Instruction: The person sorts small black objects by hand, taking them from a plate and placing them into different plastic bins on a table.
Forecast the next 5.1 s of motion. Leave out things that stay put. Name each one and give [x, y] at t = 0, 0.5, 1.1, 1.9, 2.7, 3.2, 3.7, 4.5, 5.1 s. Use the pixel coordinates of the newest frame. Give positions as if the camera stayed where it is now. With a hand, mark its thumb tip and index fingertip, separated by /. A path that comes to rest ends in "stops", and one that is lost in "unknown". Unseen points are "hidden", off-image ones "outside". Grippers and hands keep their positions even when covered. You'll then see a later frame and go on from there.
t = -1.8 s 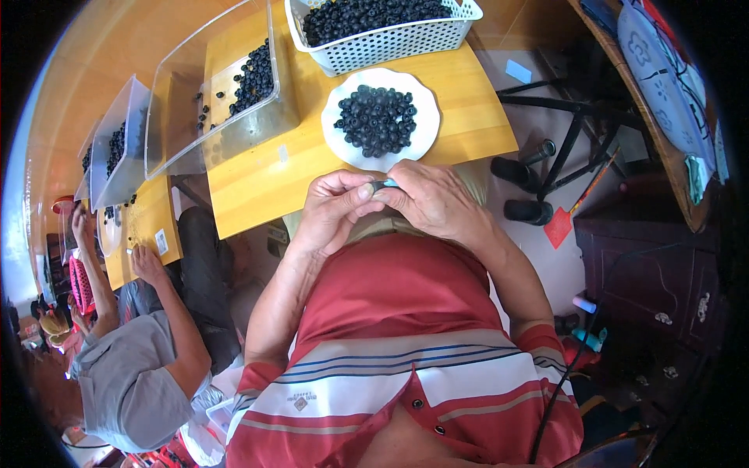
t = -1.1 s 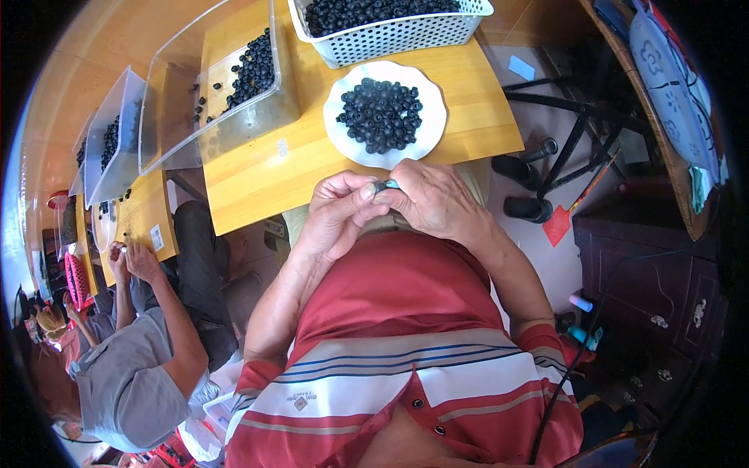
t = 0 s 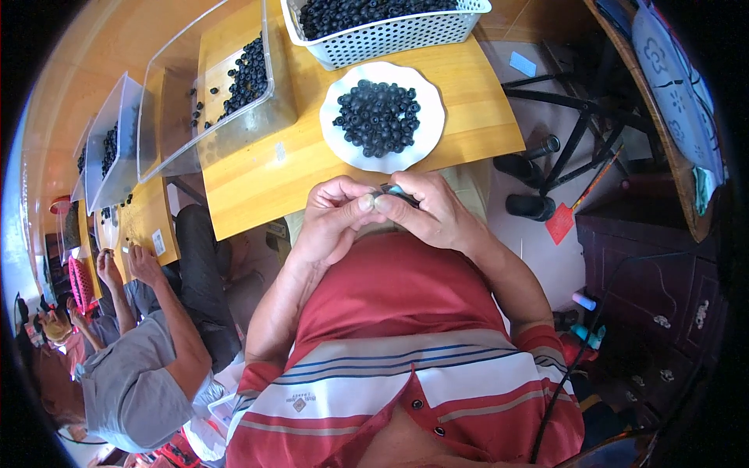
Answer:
small teal-handled knife: [397, 191] [428, 166] [458, 177] [459, 185] [430, 168] [408, 170] [402, 174] [403, 178] [414, 178]
small black round piece: [377, 195] [383, 168] hidden hidden hidden hidden hidden hidden hidden
small black round piece: hidden hidden hidden hidden [376, 148] [384, 164] [385, 173] stops
left hand: [362, 199]/[368, 192] [378, 177]/[377, 169] [376, 71]/[376, 59] [380, 155]/[387, 147] [362, 150]/[366, 138] [367, 163]/[373, 160] [369, 173]/[380, 161] [371, 175]/[381, 172] [370, 177]/[381, 172]
right hand: [379, 205]/[403, 208] [417, 170]/[411, 180] [449, 183]/[440, 174] [447, 186]/[440, 179] [418, 172]/[413, 158] [395, 180]/[404, 169] [388, 188]/[411, 178] [386, 190]/[412, 182] [389, 188]/[396, 167]

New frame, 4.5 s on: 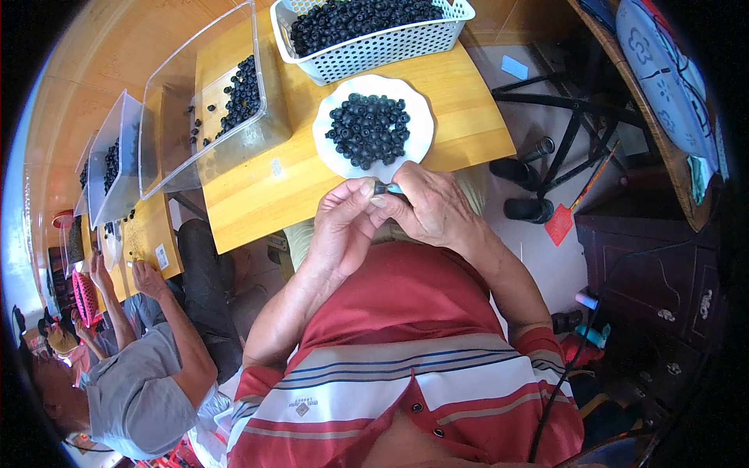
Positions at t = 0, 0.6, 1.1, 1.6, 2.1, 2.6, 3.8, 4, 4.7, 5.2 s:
small teal-handled knife: [394, 188] [404, 188] [411, 189] [415, 200] [423, 201] [417, 199] [425, 213] [425, 215] [414, 221] [408, 212]
small black round piece: [379, 187] [379, 187] [385, 184] [387, 192] [387, 194] [388, 201] [395, 209] [393, 211] [382, 215] [377, 208]
left hand: [362, 187]/[372, 183] [361, 189]/[372, 184] [368, 190]/[377, 183] [371, 195]/[378, 191] [367, 196]/[380, 189] [372, 202]/[376, 190] [373, 201]/[383, 203] [371, 203]/[381, 205] [357, 210]/[369, 213] [352, 206]/[362, 208]
right hand: [378, 201]/[403, 192] [380, 200]/[387, 179] [385, 194]/[389, 174] [384, 203]/[389, 181] [383, 207]/[394, 184] [383, 217]/[389, 189] [387, 220]/[394, 203] [385, 221]/[393, 204] [376, 224]/[384, 207] [372, 218]/[379, 199]

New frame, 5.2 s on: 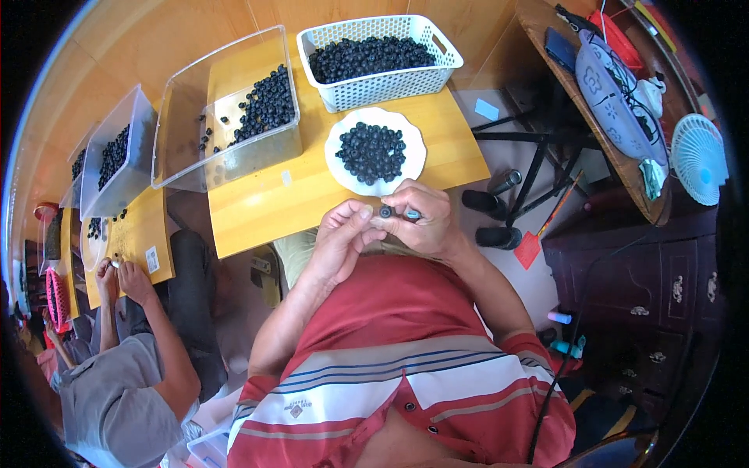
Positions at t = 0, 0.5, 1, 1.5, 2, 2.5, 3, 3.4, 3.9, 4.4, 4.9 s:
small teal-handled knife: [411, 214] [413, 169] [421, 66] [436, 145] [431, 163] [431, 173] [433, 175] [435, 173] [430, 168] [412, 166] [387, 173]
small black round piece: [385, 211] [393, 162] hidden hidden hidden hidden hidden hidden hidden hidden hidden
small black round piece: hidden hidden hidden hidden hidden hidden [351, 161] [357, 162] [357, 158] [364, 165] [373, 176]
left hand: [362, 210]/[370, 213] [358, 205]/[363, 207] [347, 208]/[348, 212] [355, 202]/[350, 200] [349, 176]/[343, 168] [352, 165]/[350, 152] [353, 166]/[351, 154] [357, 169]/[354, 159] [353, 162]/[352, 152] [356, 170]/[358, 160] [363, 178]/[367, 170]
right hand: [379, 220]/[388, 203] [386, 173]/[393, 156] [401, 68]/[410, 62] [422, 152]/[431, 146] [421, 167]/[425, 162] [420, 177]/[423, 169] [420, 176]/[422, 170] [424, 173]/[425, 163] [426, 169]/[422, 163] [407, 170]/[404, 159] [382, 185]/[383, 165]

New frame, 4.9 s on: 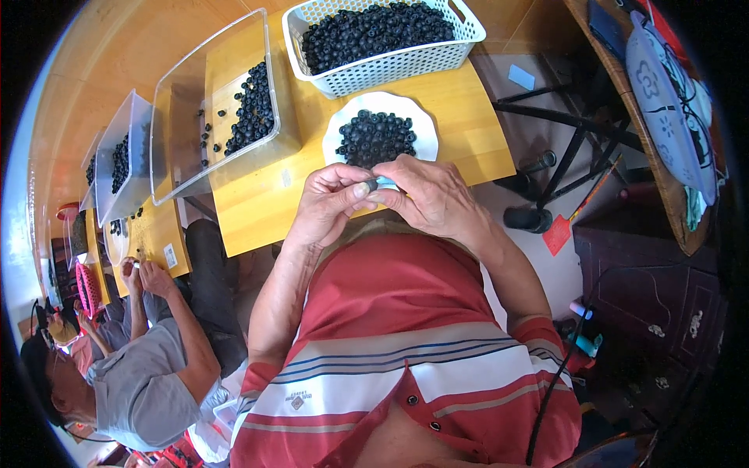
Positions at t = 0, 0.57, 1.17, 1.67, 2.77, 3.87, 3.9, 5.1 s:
small teal-handled knife: [385, 183] [384, 187] [390, 193] [390, 201] [437, 184] [469, 192] [469, 192] [441, 187]
small black round piece: [371, 184] [372, 189] [374, 196] hidden [389, 183] hidden hidden hidden
left hand: [359, 187]/[364, 177] [360, 192]/[365, 185] [360, 197]/[366, 192] unknown
right hand: [379, 198]/[380, 173] [377, 201]/[403, 190] [376, 210]/[403, 197] [376, 217]/[403, 206] [421, 187]/[421, 198] [453, 191]/[464, 206] [453, 191]/[464, 207] [423, 188]/[434, 191]

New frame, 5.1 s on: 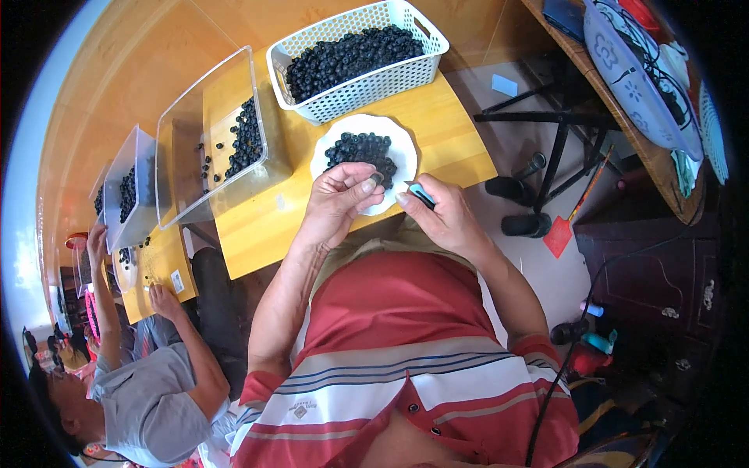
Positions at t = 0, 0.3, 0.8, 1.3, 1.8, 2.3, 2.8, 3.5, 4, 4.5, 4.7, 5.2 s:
small teal-handled knife: [420, 194] [395, 194] [378, 204] [371, 209] [367, 219] [369, 222] [366, 233] [370, 238] [366, 232] [372, 232] [371, 235] [379, 218]
small black round piece: [377, 178] [371, 190] [364, 200] [358, 205] [352, 218] [342, 224] [347, 229] [351, 235] [354, 232] [358, 233] [356, 233] [363, 242]
left hand: [367, 182]/[370, 171] [360, 194]/[364, 183] [351, 204]/[356, 192] [343, 210]/[349, 197] [339, 218]/[346, 212] [330, 225]/[335, 219] [333, 229]/[340, 225] [339, 235]/[346, 231] [341, 234]/[351, 229] [344, 235]/[353, 229] [343, 235]/[352, 231] [351, 241]/[359, 237]
right hand: [402, 197]/[415, 199] [385, 205]/[398, 198] [378, 216]/[377, 190] [371, 221]/[369, 195] [367, 230]/[362, 207] [370, 231]/[364, 209] [366, 243]/[360, 221] [370, 250]/[364, 224] [369, 242]/[367, 223] [365, 244]/[384, 230] [365, 246]/[384, 233] [367, 229]/[384, 232]

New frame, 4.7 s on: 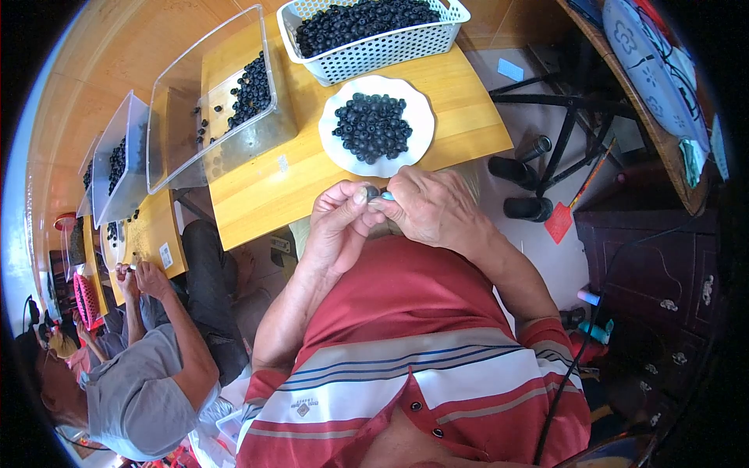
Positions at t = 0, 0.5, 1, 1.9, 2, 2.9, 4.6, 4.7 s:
small teal-handled knife: [387, 195] [397, 177] [439, 175] [462, 186] [461, 185] [449, 173] [393, 170] [393, 170]
small black round piece: hidden hidden hidden hidden hidden [386, 128] [373, 164] [372, 164]
left hand: [357, 194]/[367, 190] [365, 202]/[374, 198] [370, 138]/[368, 133] [405, 135]/[406, 130] [404, 135]/[405, 130] [377, 131]/[384, 119] [361, 168]/[365, 158] [361, 169]/[365, 160]
right hand: [380, 207]/[402, 195] [385, 188]/[401, 194] [423, 178]/[435, 189] [446, 182]/[456, 195] [445, 181]/[454, 194] [432, 171]/[442, 184] [390, 178]/[391, 161] [390, 178]/[391, 161]

